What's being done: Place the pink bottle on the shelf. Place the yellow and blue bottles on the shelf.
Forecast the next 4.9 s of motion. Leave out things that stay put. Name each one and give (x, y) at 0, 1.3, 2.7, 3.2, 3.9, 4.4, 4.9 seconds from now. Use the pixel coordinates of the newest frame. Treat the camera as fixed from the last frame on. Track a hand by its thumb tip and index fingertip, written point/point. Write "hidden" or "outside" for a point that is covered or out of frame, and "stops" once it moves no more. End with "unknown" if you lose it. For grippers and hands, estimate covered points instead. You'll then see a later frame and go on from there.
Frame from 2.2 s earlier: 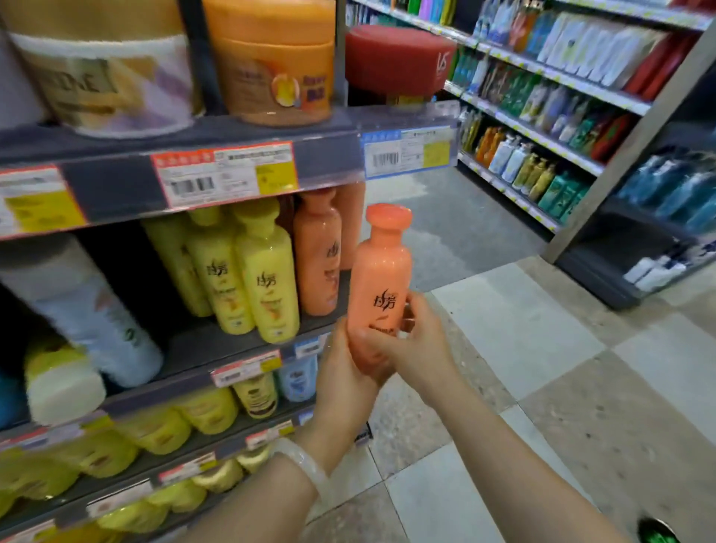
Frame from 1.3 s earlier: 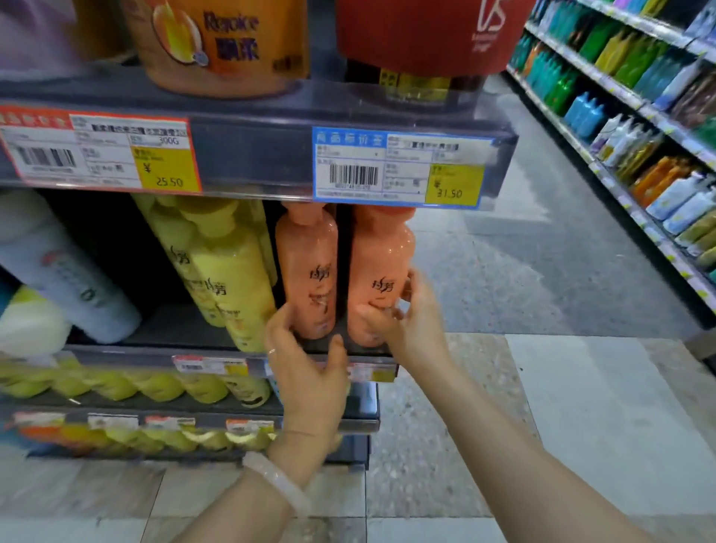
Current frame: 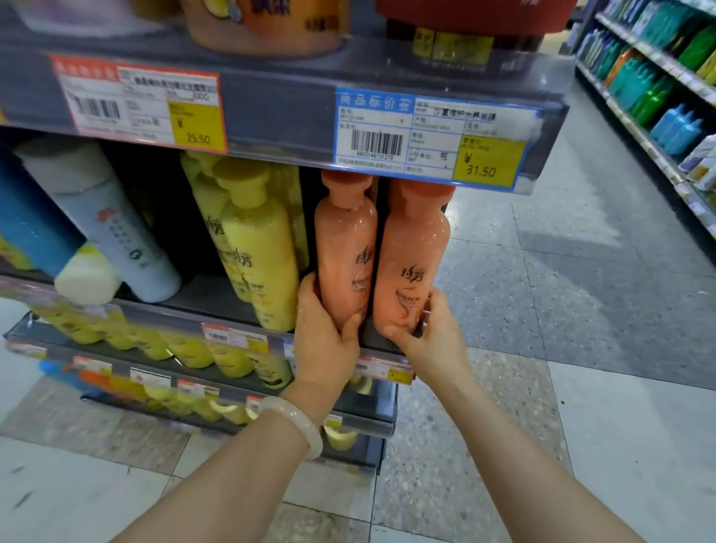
orange shampoo bottle: (409, 260) (408, 259) (158, 270) stops
orange shampoo bottle: (345, 249) (335, 247) (43, 238) stops
yellow bottle with white cap: (92, 272) (92, 272) (77, 230) outside (4, 206) (28, 202) (40, 201)
pale blue bottle with white cap: (110, 222) (110, 222) (110, 222) (110, 222) (110, 222) (111, 214) (153, 223)
left hand: (362, 317)/(321, 272) (368, 312)/(323, 274) (114, 264)/(77, 251) outside (75, 285)/(79, 251) (102, 265)/(81, 235) (128, 269)/(91, 240)
right hand: (381, 328)/(405, 292) (378, 323)/(405, 289) (95, 327)/(115, 290) (19, 287)/(55, 230) (18, 233)/(78, 198) (64, 267)/(152, 238) (123, 273)/(177, 248)

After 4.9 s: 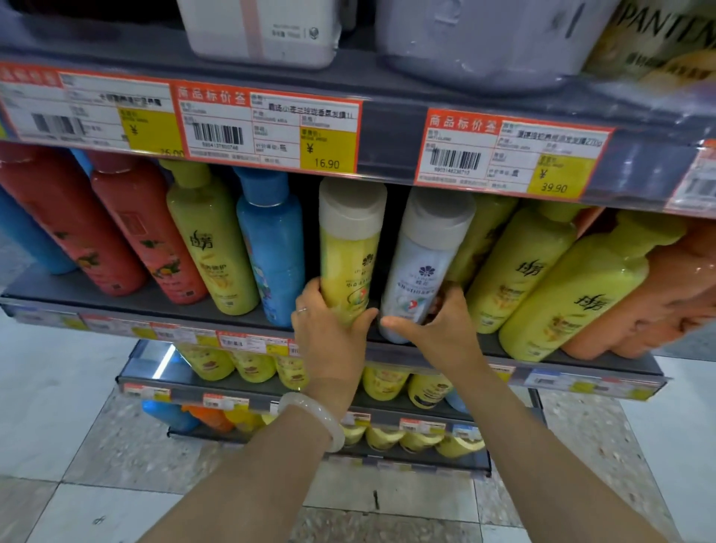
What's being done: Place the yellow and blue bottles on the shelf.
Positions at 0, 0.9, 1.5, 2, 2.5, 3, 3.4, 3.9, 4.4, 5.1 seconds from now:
yellow bottle with white cap: (349, 252) outside stops
pale blue bottle with white cap: (421, 263) (404, 279) stops
bright blue bottle: (272, 249) (272, 249) (280, 250) (82, 284) outside outside (10, 215) (27, 218) (36, 216) (16, 219)
coral pink bottle: (69, 222) (69, 222) (69, 222) (69, 222) (69, 222) (69, 222) (69, 222) (71, 218) (80, 218) (89, 219)
left hand: (375, 310)/(324, 281) (261, 342)/(229, 312) (257, 330)/(229, 277) (126, 373)/(75, 334) outside outside/(28, 251) (47, 275)/(41, 254) (76, 282)/(41, 252) (88, 277)/(55, 250) (115, 283)/(99, 255)
right hand: (382, 316)/(421, 285) (261, 330)/(302, 272) (245, 291)/(289, 268) (42, 366)/(91, 303) outside outside/(14, 226) outside/(29, 238) (69, 267)/(129, 233) (78, 264)/(125, 241) (143, 260)/(191, 246)

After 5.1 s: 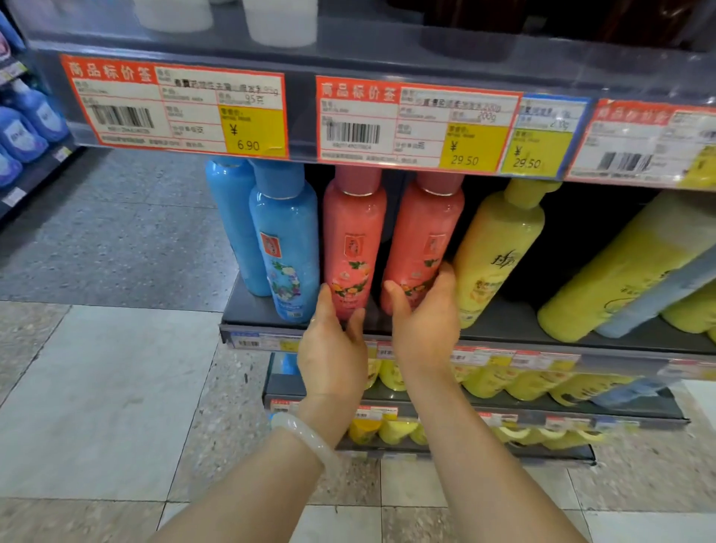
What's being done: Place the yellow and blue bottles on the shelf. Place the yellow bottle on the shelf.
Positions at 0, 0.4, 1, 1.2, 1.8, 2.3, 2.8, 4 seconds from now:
yellow bottle with white cap: (621, 269) (621, 269) (621, 269) (621, 269) (614, 258) (569, 247) (565, 258) (505, 254)
coral pink bottle: (422, 241) (415, 240) (395, 261) stops
yellow shampoo bottle: (496, 252) (496, 252) (489, 249) (493, 252) (493, 252) (493, 252) (472, 252) (470, 316)
left hand: (355, 304)/(325, 276) (356, 302)/(334, 278) (446, 325)/(433, 288) (480, 336)/(476, 311) (601, 313)/(560, 282) (571, 304)/(531, 279) (500, 291)/(442, 271) (486, 384)/(454, 347)
right hand: (387, 279)/(427, 262) (383, 280)/(428, 265) (441, 301)/(483, 263) (505, 324)/(535, 306) (609, 317)/(610, 293) (567, 307)/(562, 281) (536, 307)/(561, 268) (475, 306)/(500, 271)

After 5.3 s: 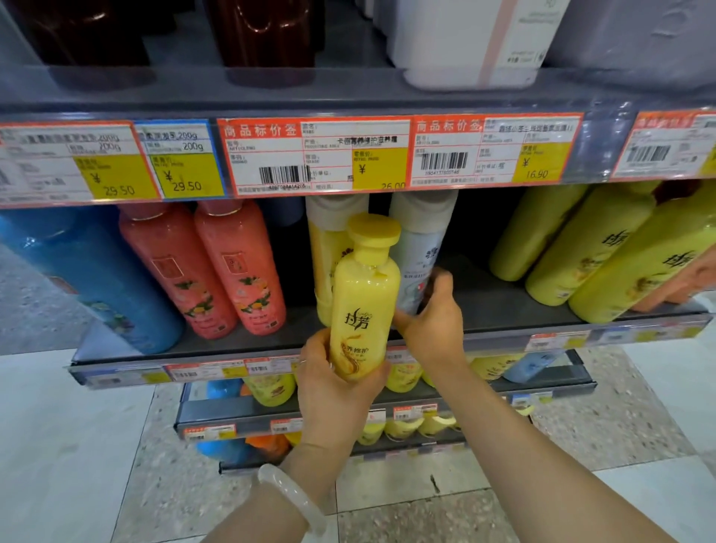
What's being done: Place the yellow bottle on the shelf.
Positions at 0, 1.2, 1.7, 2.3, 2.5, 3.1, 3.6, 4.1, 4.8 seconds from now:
yellow shampoo bottle: (364, 300) (498, 244) (529, 249) (529, 249) (529, 249) (529, 249) (503, 245) (488, 247) (487, 256)
yellow shampoo bottle: (591, 244) (591, 244) (590, 235) (584, 236) (578, 235) (563, 245) (579, 249) (563, 245) (544, 251)
yellow shampoo bottle: (649, 257) (649, 257) (651, 247) (643, 248) (657, 247) (632, 246) (642, 242) (642, 242) (635, 244)
left hand: (395, 366)/(348, 332) (526, 294)/(479, 271) (594, 275)/(555, 237) (584, 282)/(539, 237) (582, 290)/(526, 251) (569, 303)/(515, 274) (516, 300)/(470, 265) (502, 298)/(459, 274) (561, 317)/(509, 293)
right hand: (378, 304)/(419, 274) (595, 311)/(627, 306) (607, 294)/(631, 273) (596, 298)/(624, 272) (601, 297)/(635, 275) (587, 295)/(613, 269) (542, 305)/(563, 280) (518, 291)/(547, 277) (576, 304)/(624, 277)

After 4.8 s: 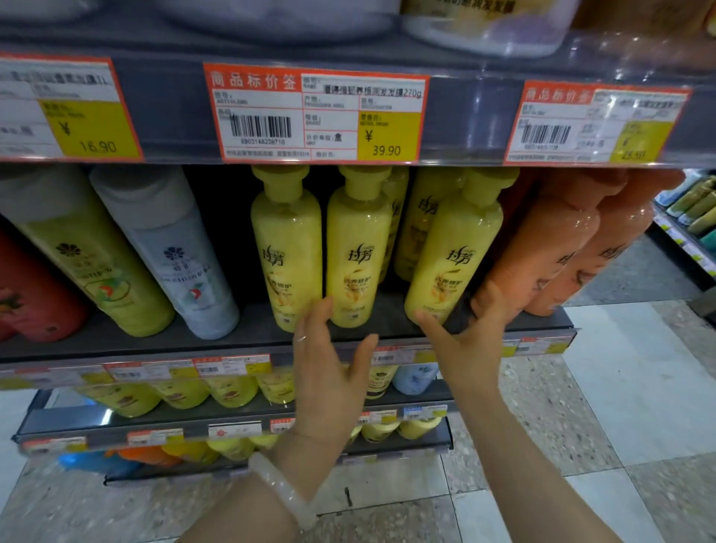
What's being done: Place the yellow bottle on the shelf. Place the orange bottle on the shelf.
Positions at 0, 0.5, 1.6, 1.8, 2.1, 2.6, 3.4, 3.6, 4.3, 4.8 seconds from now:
orange shampoo bottle: (599, 244) (599, 244) (599, 244) (599, 240) (597, 241) (588, 250) (561, 264) (556, 261) (553, 259) (557, 254)
orange shampoo bottle: (543, 249) (543, 249) (515, 241) (513, 235) (502, 234) (507, 244) (518, 260) stops
yellow shampoo bottle: (456, 249) (420, 246) (416, 262) stops
left hand: (373, 329)/(329, 300) (370, 317)/(328, 283) (534, 284)/(489, 257) (533, 297)/(481, 259) (512, 303)/(471, 272) (528, 316)/(468, 274) (609, 302)/(546, 292) (598, 293)/(550, 275) (577, 285)/(550, 270) (573, 283)/(556, 269)
right hand: (411, 315)/(472, 286) (378, 304)/(425, 266) (528, 315)/(545, 297) (532, 293)/(582, 271) (527, 297)/(562, 275) (521, 308)/(554, 281) (590, 268)/(584, 252) (567, 260)/(560, 235) (544, 259)/(531, 226) (534, 263)/(522, 233)

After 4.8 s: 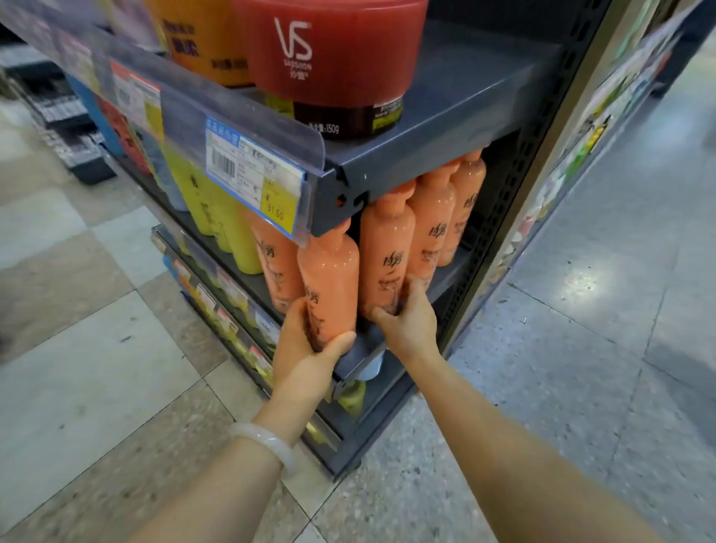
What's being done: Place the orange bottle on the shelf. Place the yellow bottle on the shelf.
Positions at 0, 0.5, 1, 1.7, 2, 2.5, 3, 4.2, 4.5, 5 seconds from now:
orange shampoo bottle: (329, 282) (330, 283) (330, 285) (333, 296) (333, 296) (333, 296) (333, 296) (333, 296) hidden hidden
yellow bottle with white cap: (147, 151) (147, 151) (147, 151) (147, 151) (147, 151) (147, 151) (147, 151) (147, 151) (159, 138) (159, 141)
pale blue bottle with white cap: (166, 177) (166, 177) (166, 177) (166, 177) (166, 177) (166, 177) (166, 177) (166, 177) (177, 156) (178, 156)
yellow shampoo bottle: (190, 196) (190, 196) (190, 196) (190, 196) (190, 196) (196, 173) (191, 170) (171, 162) stops
yellow shampoo bottle: (238, 233) (238, 233) (238, 233) (238, 233) (238, 233) (267, 216) (267, 229) stops
left hand: (353, 334)/(326, 297) (358, 332)/(327, 296) (364, 331)/(322, 294) (175, 329)/(162, 304) (116, 306)/(116, 286) (201, 216)/(189, 180) (210, 210)/(203, 186) (143, 201)/(144, 180) (167, 175)/(164, 150) (158, 180)/(160, 156)
right hand: (368, 307)/(391, 280) (362, 313)/(389, 281) (374, 315)/(395, 294) (229, 324)/(261, 303) (197, 292)/(239, 274) (229, 248)/(264, 242) (236, 252)/(262, 241) (144, 210)/(173, 200) (157, 176)/(179, 172) (156, 183)/(175, 178)

